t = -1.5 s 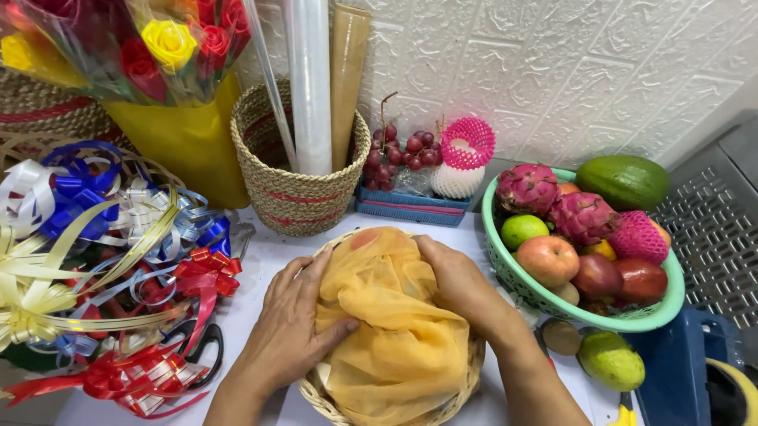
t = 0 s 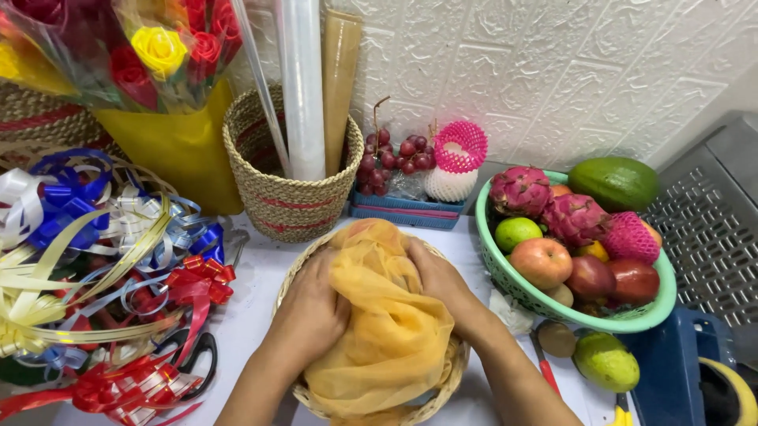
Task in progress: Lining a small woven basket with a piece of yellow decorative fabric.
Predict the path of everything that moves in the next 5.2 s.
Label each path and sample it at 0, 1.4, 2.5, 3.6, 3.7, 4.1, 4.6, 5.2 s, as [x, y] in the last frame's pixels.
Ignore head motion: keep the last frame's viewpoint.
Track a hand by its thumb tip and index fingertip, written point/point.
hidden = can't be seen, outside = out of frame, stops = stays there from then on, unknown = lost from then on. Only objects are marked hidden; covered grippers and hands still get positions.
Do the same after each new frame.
left hand: [352, 285]/[346, 253] [301, 350]/[319, 321] [339, 307]/[336, 288] [331, 320]/[329, 324] [332, 317]/[331, 322] [366, 356]/[364, 316] [374, 364]/[353, 334] [382, 356]/[359, 257]
right hand: [386, 288]/[383, 250] [422, 277]/[413, 232] [392, 306]/[389, 286] [422, 277]/[413, 272] [415, 283]/[404, 266] [400, 305]/[397, 312] [408, 283]/[402, 243] [381, 301]/[377, 264]

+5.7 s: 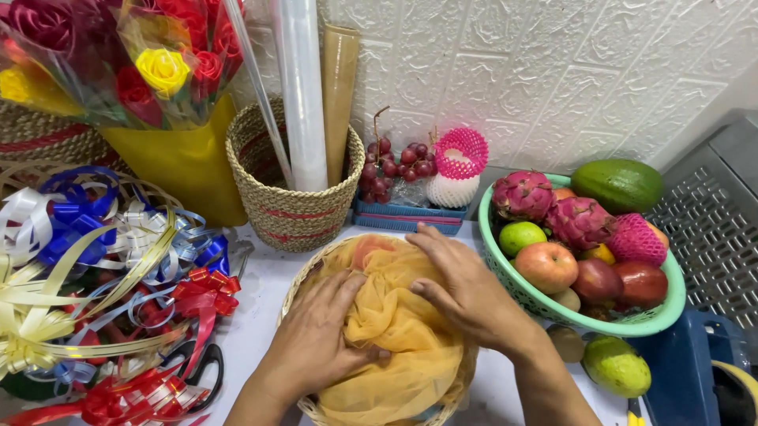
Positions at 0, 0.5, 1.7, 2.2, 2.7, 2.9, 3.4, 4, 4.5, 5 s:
left hand: [391, 355]/[364, 275] [388, 344]/[357, 264] [371, 377]/[362, 266] [382, 369]/[362, 267] [383, 371]/[358, 261] [379, 353]/[358, 261] [380, 337]/[358, 259] [390, 303]/[348, 230] [392, 325]/[369, 246] [393, 293]/[349, 227]
right hand: [412, 284]/[408, 242] [434, 369]/[432, 366] [389, 421]/[376, 405] outside/[377, 417] [446, 290]/[440, 256] [448, 291]/[441, 288] [446, 331]/[431, 324] [439, 319]/[426, 289] [424, 326]/[407, 248] [412, 321]/[380, 260]

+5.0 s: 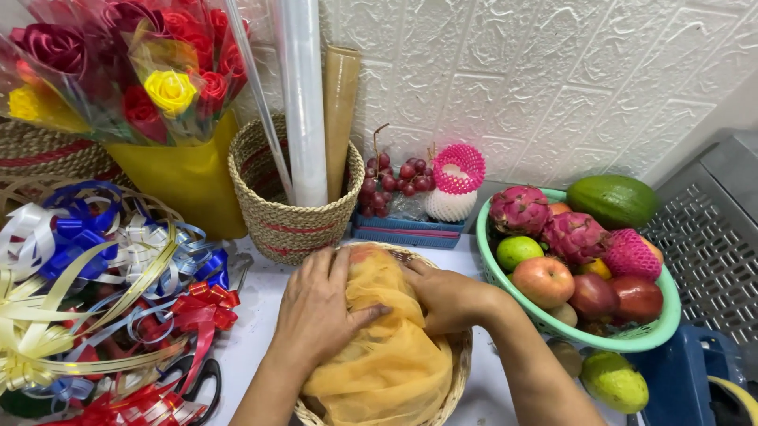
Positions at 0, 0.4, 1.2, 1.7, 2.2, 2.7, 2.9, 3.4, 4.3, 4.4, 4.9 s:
left hand: [391, 306]/[348, 240] [389, 313]/[366, 253] [392, 316]/[364, 251] [395, 336]/[378, 257] [377, 329]/[372, 254] [364, 394]/[368, 264] [397, 421]/[432, 293] [390, 370]/[426, 300] [404, 381]/[394, 268] [404, 382]/[390, 272] [399, 370]/[387, 271]
right hand: [410, 334]/[378, 273] [427, 325]/[400, 260] [432, 343]/[432, 343] [468, 339]/[460, 332] [437, 380]/[445, 379] [432, 381]/[443, 379] [429, 381]/[444, 380] [434, 284]/[424, 256] [401, 281]/[391, 267] [402, 282]/[387, 273] [377, 325]/[394, 273]

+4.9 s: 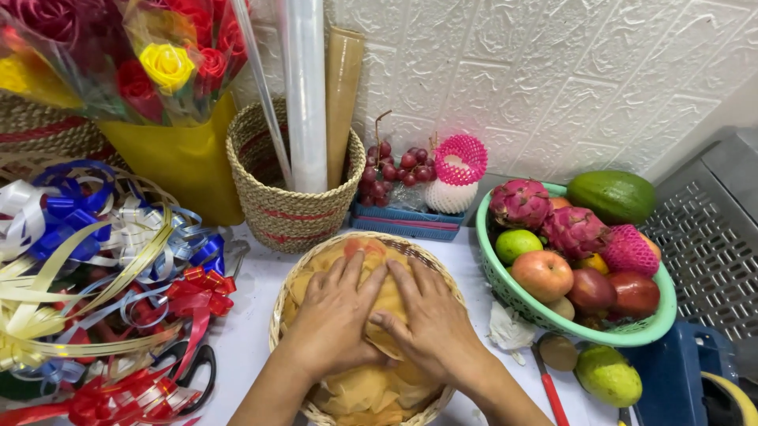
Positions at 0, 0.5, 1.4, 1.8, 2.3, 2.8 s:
small round wicker basket: [368, 333] [368, 333] [368, 333] [368, 333] [374, 334] [377, 317]
left hand: [395, 360]/[385, 262] [386, 342]/[364, 252] [375, 385]/[392, 267] [377, 383]/[384, 272] [404, 281]/[375, 242] [376, 251]/[358, 228]
right hand: [375, 316]/[392, 264] [375, 300]/[385, 279] [397, 315]/[398, 250] [406, 392]/[385, 273] [406, 378]/[390, 280] [399, 333]/[381, 242]

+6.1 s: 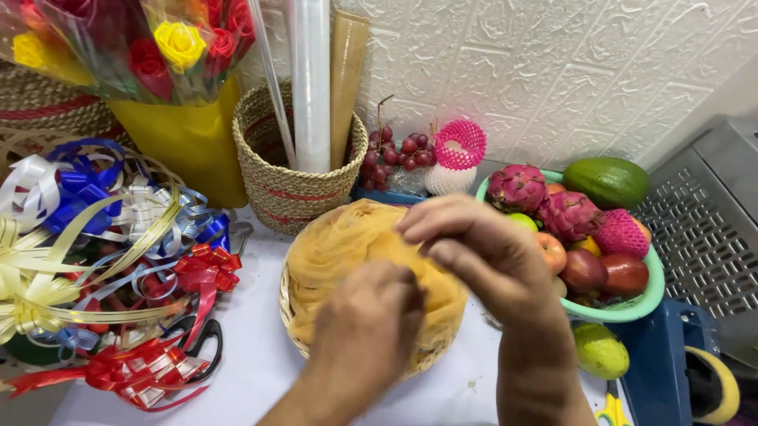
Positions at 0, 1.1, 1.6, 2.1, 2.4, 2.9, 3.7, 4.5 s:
right hand: [431, 247]/[410, 238] [449, 190]/[437, 181] [421, 202]/[416, 191] [292, 423]/[292, 404] [373, 291]/[363, 280] [361, 255]/[360, 211] [367, 328]/[357, 231] [399, 326]/[376, 229]

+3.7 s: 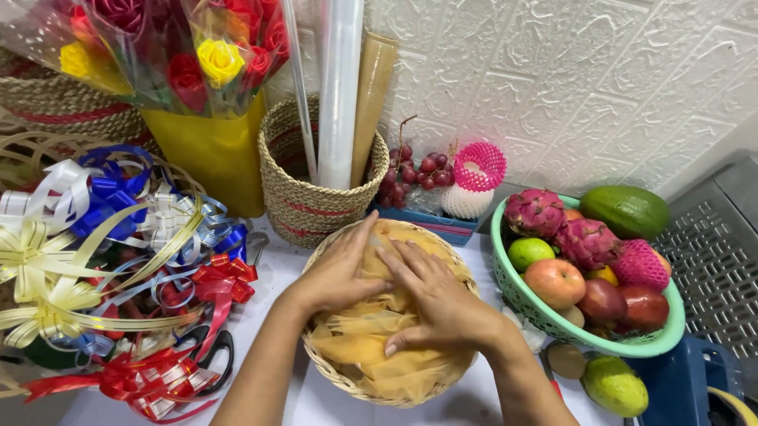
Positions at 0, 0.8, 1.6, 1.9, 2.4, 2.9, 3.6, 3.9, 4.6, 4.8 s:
yellow sheer fabric: [386, 312] [394, 311] [403, 302] [401, 302] [405, 305] [397, 304] [395, 302] [393, 303] [387, 303] [386, 304]
left hand: [391, 285]/[376, 213] [389, 300]/[387, 239] [380, 334]/[389, 243] [382, 337]/[391, 245] [389, 335]/[385, 236] [390, 334]/[384, 238] [364, 367]/[380, 250] [371, 372]/[380, 253] [372, 363]/[376, 252] [395, 347]/[389, 236]
right hand: [384, 352]/[378, 251] [417, 352]/[398, 251] [411, 292]/[410, 228] [400, 278]/[398, 240] [394, 275]/[395, 232] [410, 305]/[402, 223] [410, 342]/[401, 237] [411, 380]/[387, 264] [409, 355]/[377, 261] [403, 352]/[380, 262]

